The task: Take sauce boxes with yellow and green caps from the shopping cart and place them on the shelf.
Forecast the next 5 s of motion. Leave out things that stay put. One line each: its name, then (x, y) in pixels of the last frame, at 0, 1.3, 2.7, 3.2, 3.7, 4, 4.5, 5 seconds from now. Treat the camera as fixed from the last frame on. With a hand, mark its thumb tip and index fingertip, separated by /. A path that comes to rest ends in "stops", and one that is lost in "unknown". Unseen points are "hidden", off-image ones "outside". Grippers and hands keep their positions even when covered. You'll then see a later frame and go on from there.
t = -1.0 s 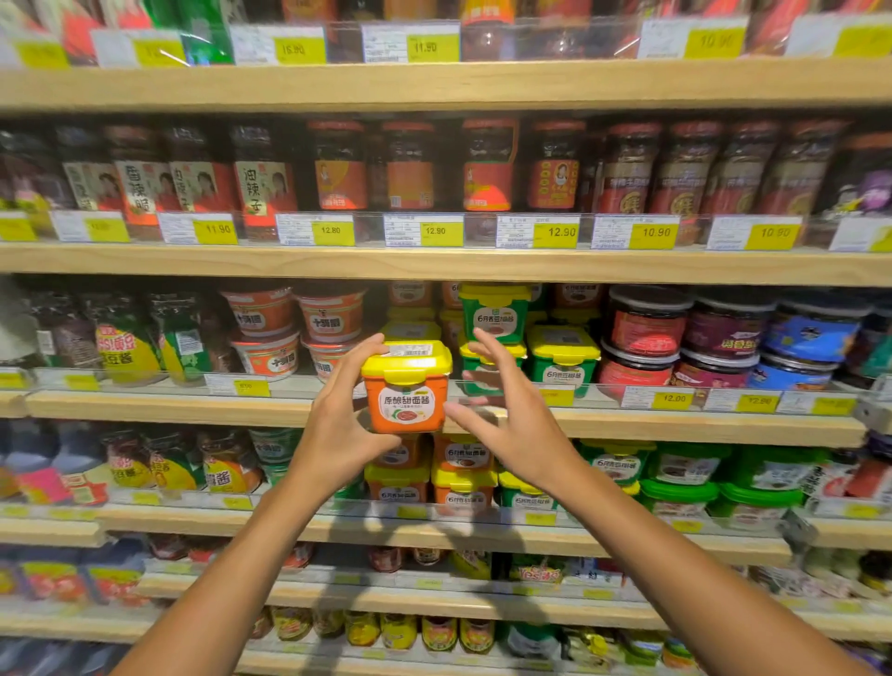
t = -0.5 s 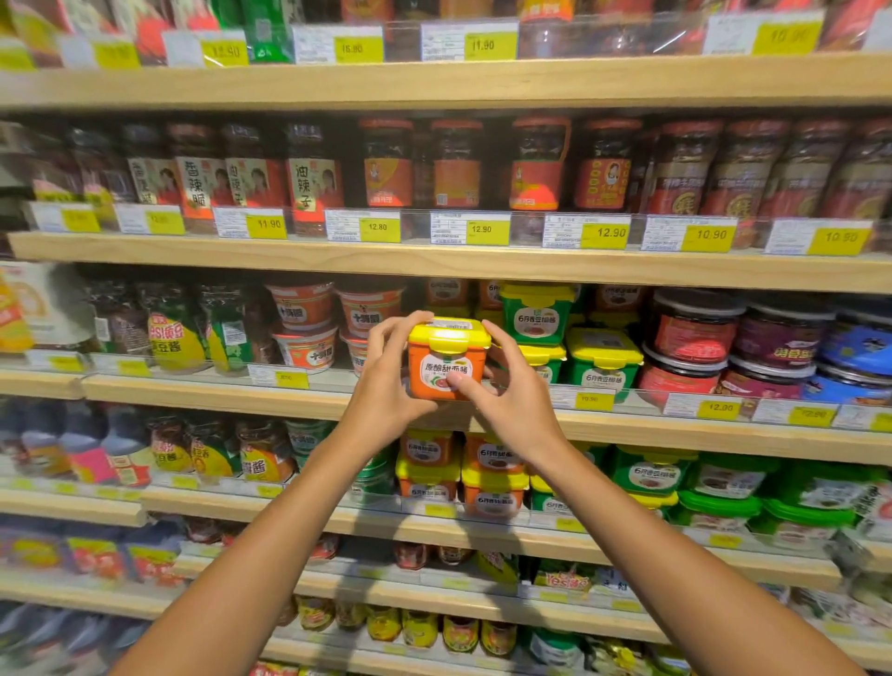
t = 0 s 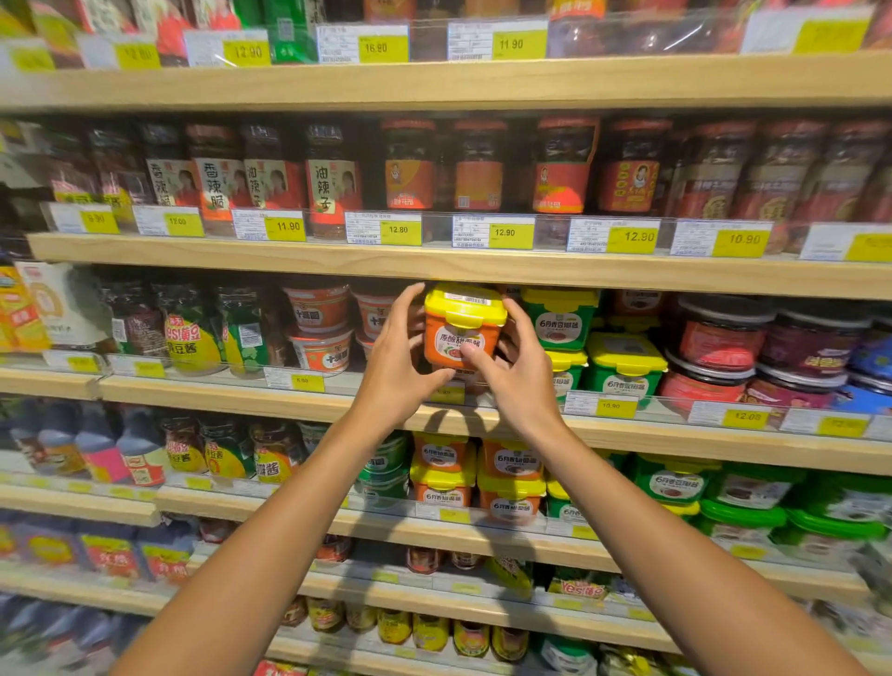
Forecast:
left hand: (456, 372)/(428, 285) (449, 365)/(439, 312) (552, 229)/(540, 178) (595, 182)/(550, 201) (572, 192)/(554, 202) (568, 193)/(537, 202) (420, 181)/(376, 153) (415, 191)/(388, 197)
right hand: (465, 347)/(500, 298) (477, 369)/(508, 323) (655, 217)/(661, 190) (610, 183)/(651, 197) (611, 183)/(648, 199) (619, 185)/(664, 205) (495, 178)/(517, 152) (451, 187)/(486, 215)

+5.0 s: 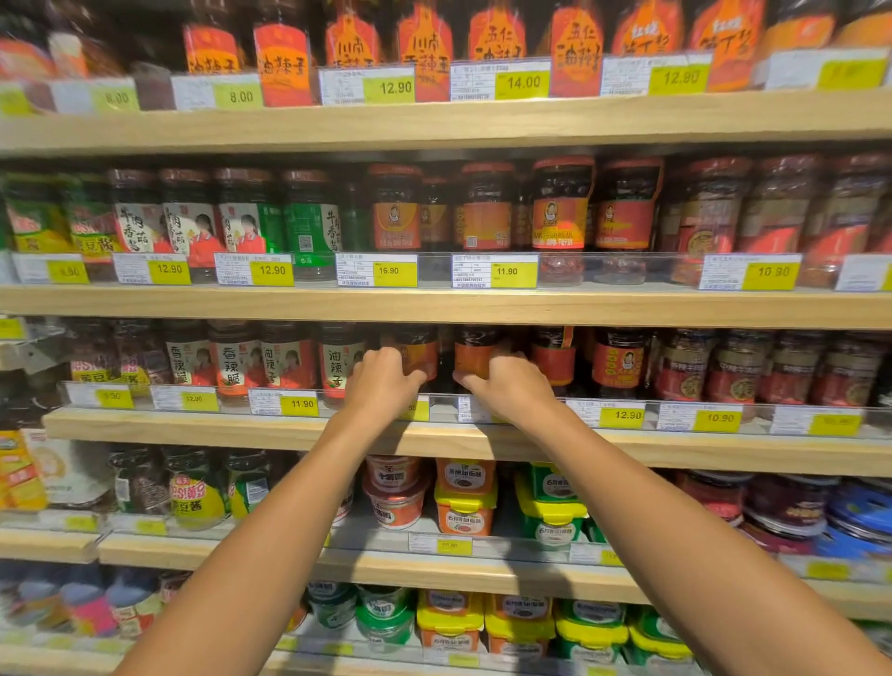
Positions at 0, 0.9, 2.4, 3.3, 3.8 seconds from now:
left hand: (423, 374)/(398, 383) (406, 222)/(365, 183) (403, 195)/(374, 177) (582, 224)/(545, 229) (595, 220)/(539, 219)
right hand: (456, 370)/(487, 388) (478, 217)/(509, 181) (493, 202)/(517, 170) (603, 232)/(640, 237) (621, 229)/(654, 248)

